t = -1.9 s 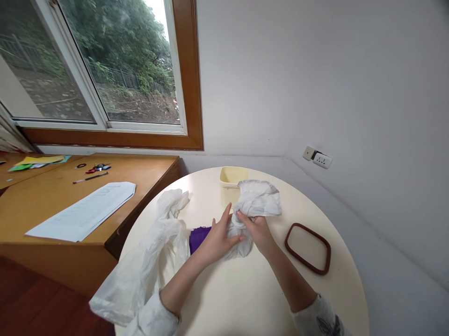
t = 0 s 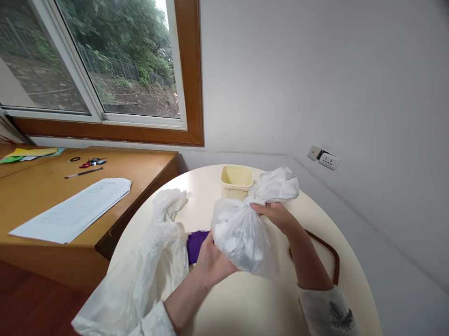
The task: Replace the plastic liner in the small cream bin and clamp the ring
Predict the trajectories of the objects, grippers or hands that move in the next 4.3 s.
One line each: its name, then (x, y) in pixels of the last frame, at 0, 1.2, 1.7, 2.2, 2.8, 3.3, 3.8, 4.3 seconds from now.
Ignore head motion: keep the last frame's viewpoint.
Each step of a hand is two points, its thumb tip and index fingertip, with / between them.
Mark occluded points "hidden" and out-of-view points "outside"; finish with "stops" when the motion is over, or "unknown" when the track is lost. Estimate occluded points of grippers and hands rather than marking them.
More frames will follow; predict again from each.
small knotted white plastic bag: (247, 227) (307, 196) (305, 199) (303, 202) (301, 205) (305, 212) stops
purple cloth: (196, 246) (196, 246) (196, 246) (196, 246) (196, 246) (196, 246) (206, 249) (253, 202)
left hand: (220, 224)/(245, 224) (225, 224)/(244, 221) (225, 224)/(244, 220) (225, 224)/(243, 220) (234, 232)/(235, 234) (206, 218)/(197, 234) (190, 217)/(185, 231) (196, 220)/(191, 233)
right hand: (253, 204)/(248, 197) (313, 187)/(314, 185) (313, 192)/(315, 188) unknown

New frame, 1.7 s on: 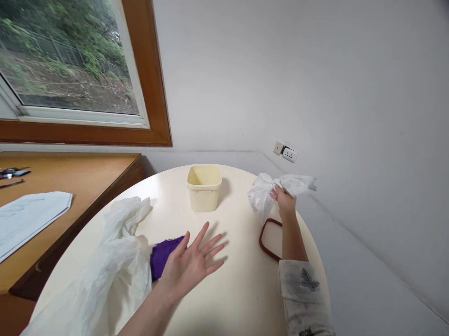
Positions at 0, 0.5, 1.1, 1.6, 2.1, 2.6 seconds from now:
small knotted white plastic bag: (267, 193) (266, 196) (265, 199) (258, 208) stops
purple cloth: (164, 256) (164, 256) (164, 256) (164, 256) (169, 262) (214, 204)
left hand: (190, 231)/(211, 223) (190, 231)/(210, 223) (200, 237)/(201, 240) (166, 229)/(156, 249) (148, 230)/(142, 248) (157, 232)/(151, 248)

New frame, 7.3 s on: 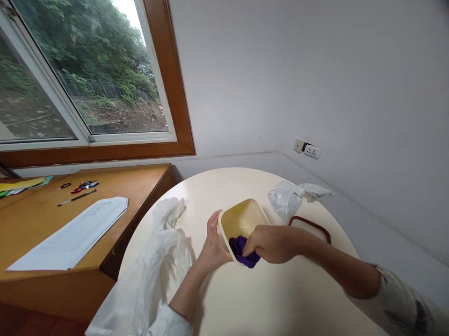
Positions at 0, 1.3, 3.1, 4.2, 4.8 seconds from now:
small cream bin: (242, 226) (238, 223) (246, 228) (248, 210) (242, 222)
purple cloth: (243, 251) (247, 246) (238, 226) (248, 228) (244, 248)
left hand: (242, 256)/(219, 213) (239, 252)/(218, 208) (240, 249)/(227, 215) (237, 244)/(218, 212) (238, 241)/(216, 213)
right hand: (261, 250)/(250, 269) (255, 254)/(252, 250) (242, 238)/(245, 239) (247, 231)/(246, 234) (245, 251)/(247, 258)

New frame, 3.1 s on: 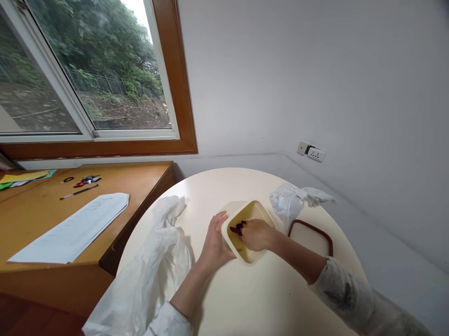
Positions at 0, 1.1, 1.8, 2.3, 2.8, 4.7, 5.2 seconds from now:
small cream bin: (247, 230) (250, 211) (243, 224) stops
purple cloth: (239, 228) (249, 231) (244, 251) (236, 237) hidden hidden hidden
left hand: (240, 251)/(228, 216) (238, 246)/(219, 213) (238, 243)/(218, 214) (231, 241)/(224, 217) (230, 238)/(222, 214) stops
right hand: (243, 240)/(245, 241) (248, 234)/(246, 236) (245, 254)/(247, 261) (231, 245)/(225, 253) unknown

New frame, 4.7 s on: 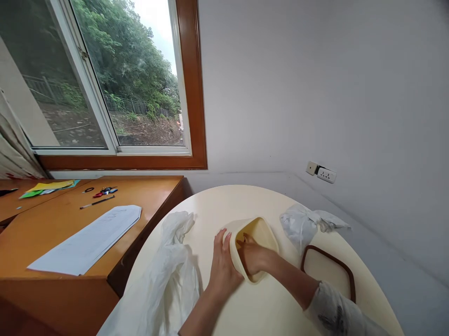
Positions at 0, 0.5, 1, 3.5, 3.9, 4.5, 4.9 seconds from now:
small cream bin: (251, 245) (254, 248) (250, 244) hidden hidden (234, 227) (230, 221)
purple cloth: hidden hidden (286, 283) (262, 234) (240, 254) (319, 251) (305, 284)

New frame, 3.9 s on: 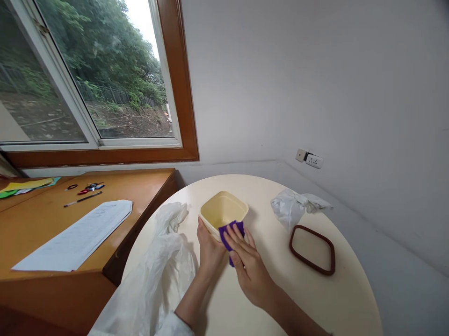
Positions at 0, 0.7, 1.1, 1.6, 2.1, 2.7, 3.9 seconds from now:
purple cloth: (232, 235) (304, 228) (292, 258) (290, 261) (231, 278) (231, 266) (249, 237)
brown square clamp ring: (312, 250) (312, 250) (314, 249) (306, 252) (249, 250) (246, 246) (247, 251)
right hand: (232, 255)/(222, 237) (312, 235)/(302, 224) (298, 256)/(294, 246) (295, 263)/(291, 256) (244, 279)/(230, 269) (236, 256)/(228, 248) (258, 233)/(251, 223)

